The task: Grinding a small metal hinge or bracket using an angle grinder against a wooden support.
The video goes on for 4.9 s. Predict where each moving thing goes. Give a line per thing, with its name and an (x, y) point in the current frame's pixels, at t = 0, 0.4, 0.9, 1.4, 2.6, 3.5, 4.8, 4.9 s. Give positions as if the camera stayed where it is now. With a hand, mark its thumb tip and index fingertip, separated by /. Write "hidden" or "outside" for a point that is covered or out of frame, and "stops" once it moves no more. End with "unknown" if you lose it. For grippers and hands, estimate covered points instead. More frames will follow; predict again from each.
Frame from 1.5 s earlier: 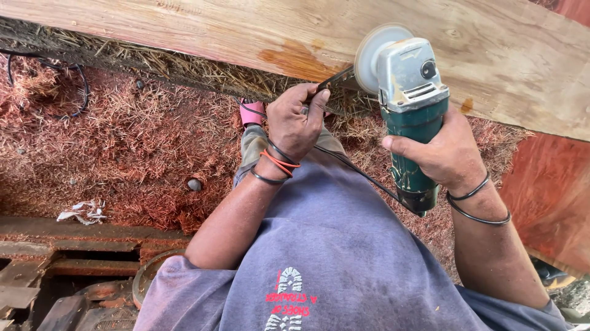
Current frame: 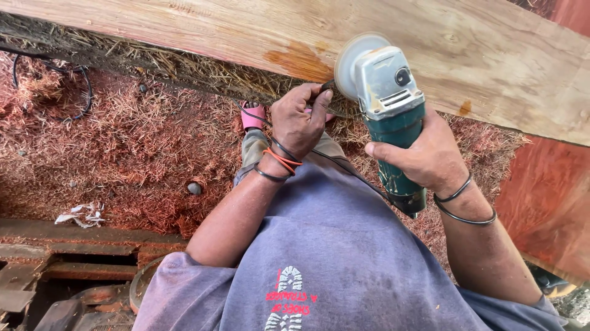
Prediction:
green and silver angle grinder: (394, 117) (389, 118) (403, 112) (415, 109) (409, 110) (399, 112) (419, 109) (421, 109)
small flat dark metal strip: (326, 86) (324, 88) (331, 83) (337, 81) (336, 79) (332, 82) (342, 80) (343, 80)
right hand: (368, 151)/(387, 117) (363, 150)/(385, 115) (370, 145)/(390, 111) (384, 140)/(404, 109) (380, 141)/(398, 110) (372, 145)/(391, 113) (390, 143)/(408, 111) (391, 144)/(409, 112)

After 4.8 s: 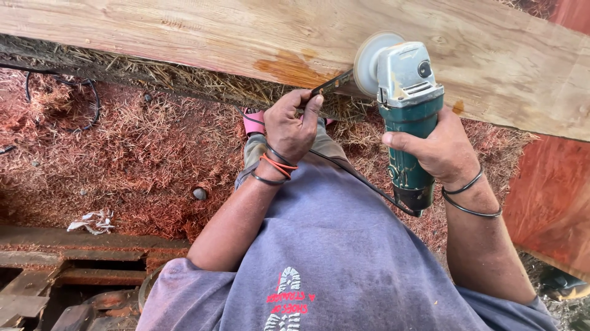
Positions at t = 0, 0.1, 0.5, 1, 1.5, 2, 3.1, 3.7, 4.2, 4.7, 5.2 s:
green and silver angle grinder: (410, 109) (412, 110) (413, 111) (414, 111) (390, 118) (407, 110) (403, 113) (416, 106) (440, 118) (451, 122) (454, 121)
small flat dark metal strip: (331, 85) (332, 85) (334, 84) (334, 84) (323, 86) (331, 82) (330, 84) (335, 83) (341, 89) (343, 89) (338, 85)
left hand: (319, 95)/(317, 97) (319, 95)/(317, 98) (319, 94)/(318, 97) (318, 94)/(317, 97) (317, 94)/(316, 96) (318, 94)/(317, 97) (319, 94)/(318, 98) (318, 94)/(316, 97) (322, 105)/(323, 94) stops
right hand: (383, 144)/(400, 112) (384, 145)/(401, 112) (387, 146)/(403, 114) (386, 144)/(401, 114) (367, 151)/(384, 117) (381, 141)/(396, 112) (377, 145)/(392, 114) (388, 137)/(404, 107) (418, 145)/(426, 121) (428, 148)/(437, 122) (429, 148)/(437, 124)

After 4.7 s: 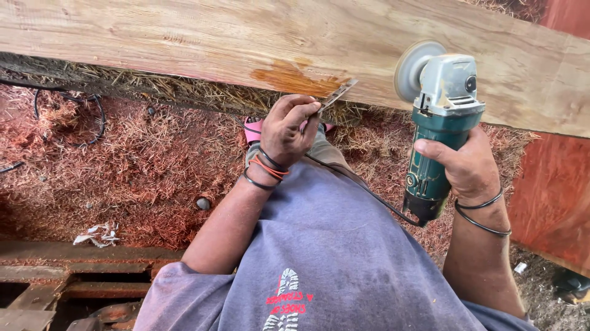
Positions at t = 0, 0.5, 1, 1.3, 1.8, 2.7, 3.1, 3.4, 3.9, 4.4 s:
green and silver angle grinder: (444, 122) (447, 121) (447, 122) (445, 122) (442, 123) (414, 113) (394, 109) (389, 110) (375, 118) (378, 116)
small flat dark metal strip: (336, 95) (330, 91) (330, 90) (330, 91) (330, 94) (321, 83) (322, 86) (320, 90) (314, 96) (317, 96)
left hand: (317, 114)/(318, 106) (315, 110)/(316, 104) (314, 112)/(319, 95) (313, 113)/(318, 94) (313, 116)/(322, 96) (312, 110)/(304, 100) (310, 105)/(306, 101) stops
right hand: (423, 148)/(430, 122) (423, 149)/(430, 125) (423, 149)/(429, 127) (421, 150)/(427, 125) (419, 151)/(425, 127) (390, 146)/(404, 113) (370, 142)/(388, 107) (363, 142)/(381, 109) (350, 151)/(371, 119) (351, 148)/(374, 115)

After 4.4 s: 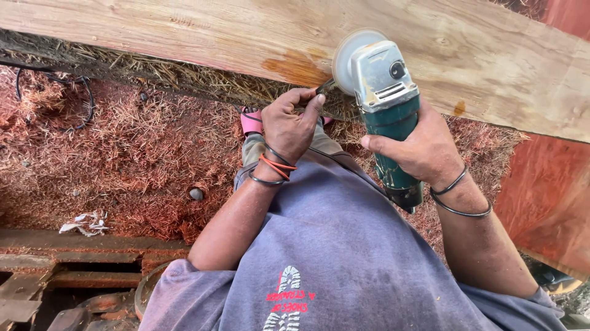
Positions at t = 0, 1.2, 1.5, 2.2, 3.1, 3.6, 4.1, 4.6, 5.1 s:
green and silver angle grinder: (389, 111) (423, 97) (409, 99) (389, 108) (418, 93) (400, 102) (384, 113) (396, 104) (405, 101)
small flat dark metal strip: (326, 86) (338, 77) (335, 79) (325, 84) (338, 78) (331, 81) (321, 87) (328, 84) (333, 83)
right hand: (360, 142)/(384, 110) (391, 127)/(410, 99) (381, 133)/(396, 104) (362, 142)/(382, 110) (386, 125)/(406, 97) (376, 136)/(390, 107) (359, 146)/(375, 113) (368, 137)/(386, 106) (380, 135)/(395, 105)

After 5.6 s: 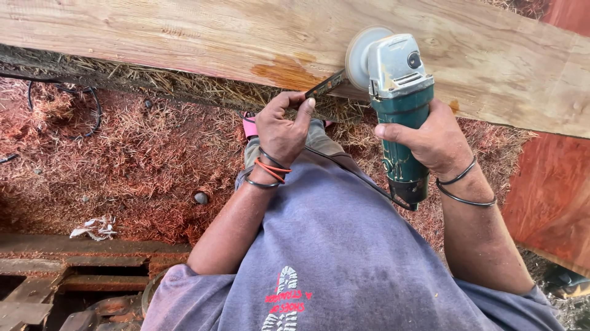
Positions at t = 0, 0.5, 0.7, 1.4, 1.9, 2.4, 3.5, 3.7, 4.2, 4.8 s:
green and silver angle grinder: (402, 100) (409, 99) (408, 99) (404, 100) (403, 100) (409, 97) (375, 115) (375, 113) (389, 108) (413, 101)
small flat dark metal strip: (326, 85) (329, 82) (328, 82) (327, 83) (327, 83) (329, 82) (311, 91) (311, 91) (320, 88) (329, 82)
right hand: (374, 134)/(389, 105) (380, 132)/(395, 106) (381, 131)/(394, 105) (376, 132)/(390, 105) (375, 132)/(389, 105) (380, 129)/(393, 103) (350, 148)/(369, 115) (351, 148)/(370, 114) (364, 140)/(381, 109) (384, 133)/(398, 105)

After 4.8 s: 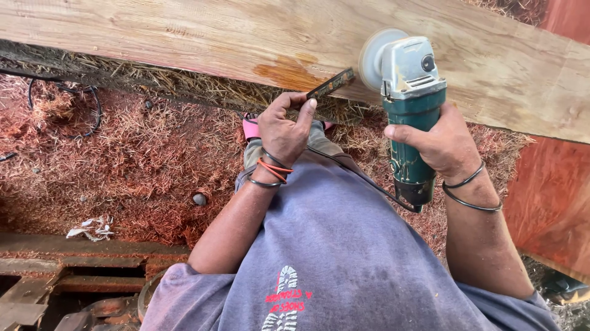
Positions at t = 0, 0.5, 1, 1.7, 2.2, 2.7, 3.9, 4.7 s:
green and silver angle grinder: (414, 103) (381, 112) (377, 114) (393, 103) (441, 91) (484, 80) (497, 90) (490, 97)
small flat dark metal strip: (331, 84) (318, 90) (315, 92) (325, 87) (332, 22) hidden hidden hidden
left hand: (312, 101)/(310, 101) (313, 100)/(310, 100) (312, 100)/(310, 99) (312, 101)/(310, 101) (311, 40)/(308, 41) outside outside outside
right hand: (386, 134)/(399, 106) (359, 145)/(372, 114) (353, 147)/(370, 114) (370, 135)/(385, 105) (413, 117)/(423, 93) (455, 104)/(462, 83) (474, 99)/(478, 86) (465, 107)/(471, 92)

